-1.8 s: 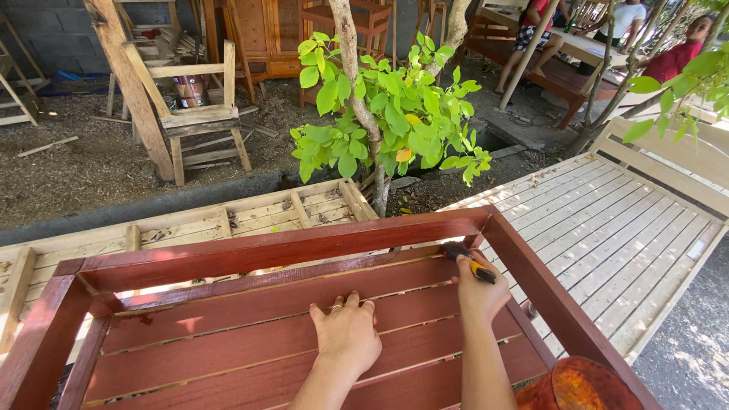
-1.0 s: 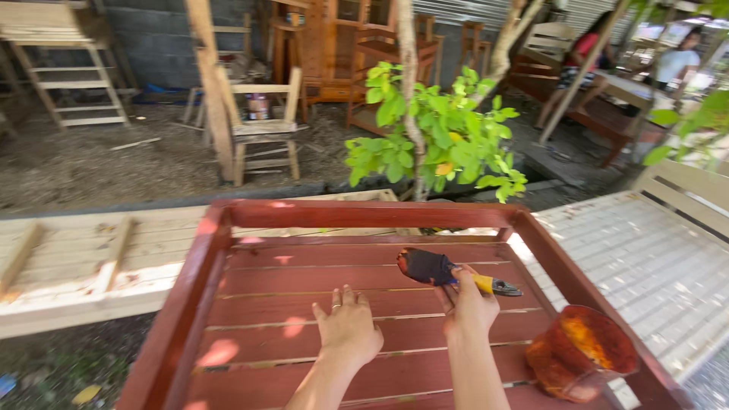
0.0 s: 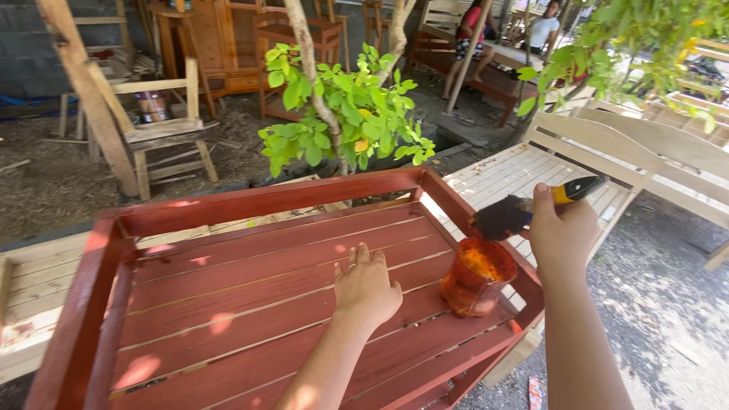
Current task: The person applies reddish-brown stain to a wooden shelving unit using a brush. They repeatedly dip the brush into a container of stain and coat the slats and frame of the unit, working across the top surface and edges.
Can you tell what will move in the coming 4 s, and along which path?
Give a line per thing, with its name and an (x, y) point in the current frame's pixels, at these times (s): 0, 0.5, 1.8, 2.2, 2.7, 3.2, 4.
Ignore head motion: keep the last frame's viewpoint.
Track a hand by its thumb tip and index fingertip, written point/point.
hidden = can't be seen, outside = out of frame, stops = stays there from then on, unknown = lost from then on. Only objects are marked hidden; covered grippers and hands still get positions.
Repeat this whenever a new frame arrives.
paintbrush with yellow and black handle: (533, 206) (486, 249) (541, 227) (574, 237) (542, 253) (539, 264) (572, 249)
left hand: (392, 285)/(373, 250) (435, 287)/(419, 255) (460, 308)/(448, 294) (465, 311)/(450, 305) (438, 299)/(430, 267) (453, 313)/(470, 280) (454, 309)/(460, 268)
right hand: (539, 187)/(536, 201) (477, 246)/(493, 259) (545, 213)/(553, 222) (582, 218)/(584, 224) (551, 238)/(550, 240) (552, 249)/(549, 251) (586, 232)/(586, 234)

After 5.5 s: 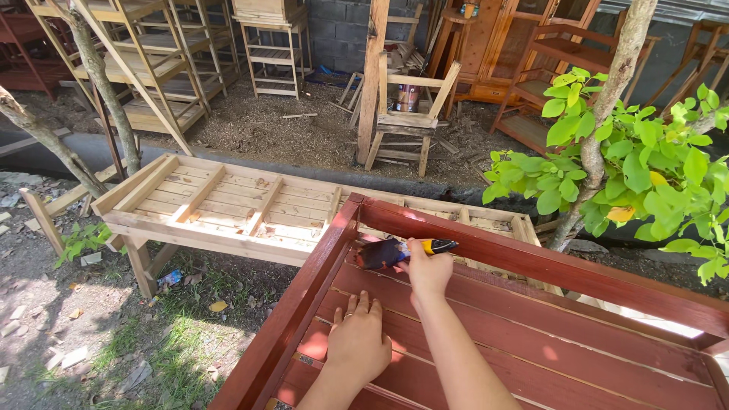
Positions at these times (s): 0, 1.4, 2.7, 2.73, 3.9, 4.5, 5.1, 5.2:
paintbrush with yellow and black handle: (404, 251) (391, 246) (487, 291) (502, 295) outside outside (554, 339) (526, 328)
left hand: (379, 338)/(371, 299) (367, 334)/(353, 299) (416, 351)/(405, 315) (424, 355)/(414, 318) outside/(569, 395) outside/(557, 385) (483, 380)/(471, 338) (462, 372)/(449, 331)
right hand: (411, 240)/(410, 242) (400, 234)/(399, 237) (495, 281)/(497, 282) (508, 285)/(510, 287) outside (715, 387)/(724, 382) (539, 345)/(541, 339) (512, 332)/(513, 326)

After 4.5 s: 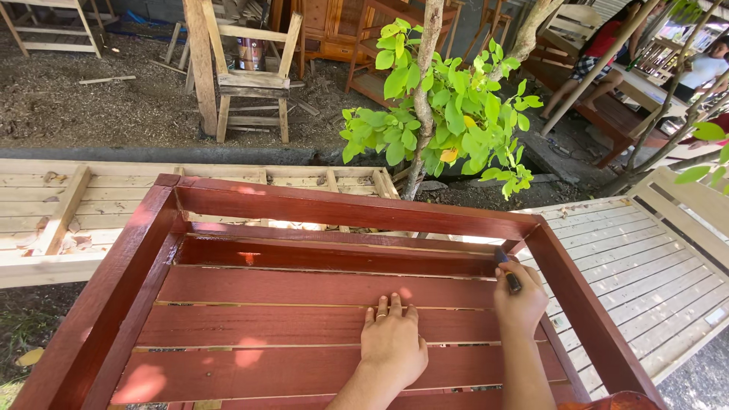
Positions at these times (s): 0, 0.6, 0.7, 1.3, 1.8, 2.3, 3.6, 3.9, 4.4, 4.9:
paintbrush with yellow and black handle: (507, 271) (397, 270) (376, 266) (240, 272) (394, 269) (238, 253) (268, 245) (353, 260) (483, 279) (546, 273)
left hand: (416, 339)/(406, 306) (347, 325)/(333, 291) (327, 324)/(312, 290) (237, 338)/(210, 308) (302, 334)/(278, 299) (249, 330)/(219, 301) (252, 330)/(225, 295) (294, 330)/(270, 291) (387, 343)/(370, 300) (424, 341)/(412, 311)
right hand: (500, 270)/(504, 265) (387, 278)/(388, 272) (365, 274)/(365, 268) (240, 293)/(230, 282) (389, 279)/(384, 270) (240, 270)/(228, 259) (265, 254)/(260, 245) (349, 267)/(348, 258) (479, 284)/(479, 273) (541, 270)/(548, 264)

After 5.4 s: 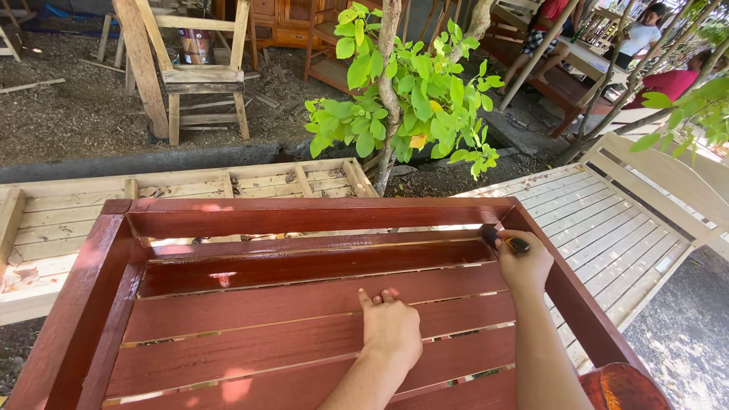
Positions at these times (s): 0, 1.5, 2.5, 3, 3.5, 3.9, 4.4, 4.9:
paintbrush with yellow and black handle: (502, 239) (508, 255) (454, 251) (339, 239) (285, 221) (201, 251) (192, 254) (267, 254)
left hand: (403, 338)/(395, 319) (404, 331)/(404, 326) (369, 334)/(347, 308) (288, 347)/(260, 322) (244, 362)/(207, 335) (214, 380)/(167, 355) (214, 378)/(171, 356) (256, 356)/(223, 323)
right hand: (497, 240)/(501, 231) (499, 252)/(504, 247) (448, 246)/(450, 244) (328, 241)/(336, 236) (285, 207)/(285, 206) (204, 234)/(204, 236) (177, 250)/(198, 251) (260, 244)/(275, 247)

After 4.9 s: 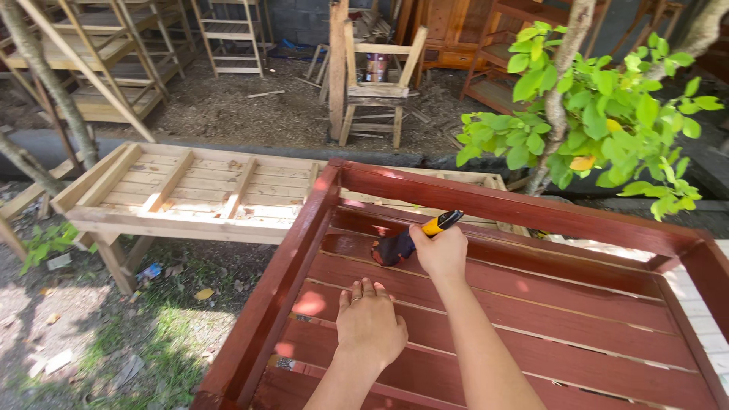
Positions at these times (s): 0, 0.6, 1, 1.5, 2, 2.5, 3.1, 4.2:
paintbrush with yellow and black handle: (416, 237) (580, 292) (651, 313) (712, 320) (712, 316) (674, 319) outside outside
left hand: (392, 316)/(372, 282) (494, 355)/(474, 310) (557, 383)/(541, 331) (565, 374)/(549, 331) (574, 372)/(553, 346) (567, 363)/(543, 341) (567, 371)/(552, 349) (571, 383)/(561, 360)
right hand: (412, 227)/(423, 234) (575, 280)/(588, 295) (646, 301)/(673, 318) (690, 315)/(713, 322) (695, 315)/(722, 310) (655, 304)/(670, 306) (710, 325)/outside (722, 323)/outside

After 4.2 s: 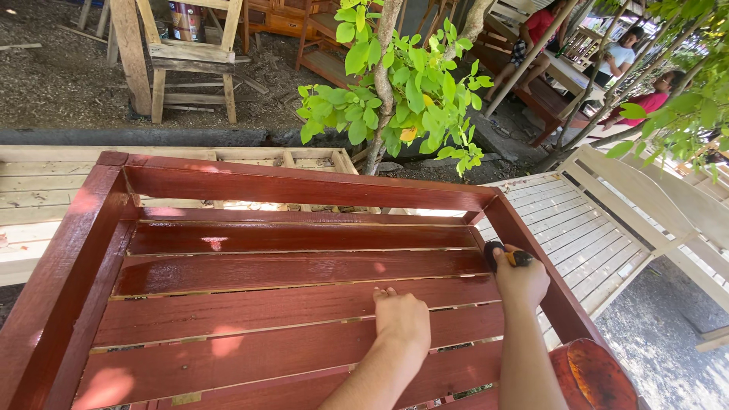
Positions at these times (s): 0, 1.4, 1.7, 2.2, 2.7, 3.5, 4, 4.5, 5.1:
paintbrush with yellow and black handle: (507, 256) (489, 261) (457, 271) (441, 286) (466, 272) (354, 279) (228, 283) (183, 247) (191, 221)
left hand: (415, 327)/(406, 310) (407, 336)/(400, 320) (397, 329)/(388, 305) (372, 314)/(358, 275) (365, 317)/(352, 276) (246, 333)/(239, 293) (165, 368)/(143, 324) (167, 358)/(130, 320) (162, 340)/(120, 310)
right hand: (495, 249)/(507, 244) (480, 256)/(487, 253) (450, 272)/(459, 260) (433, 285)/(445, 271) (456, 289)/(468, 266) (341, 297)/(351, 270) (217, 311)/(225, 280) (167, 248)/(179, 233) (183, 211)/(186, 224)

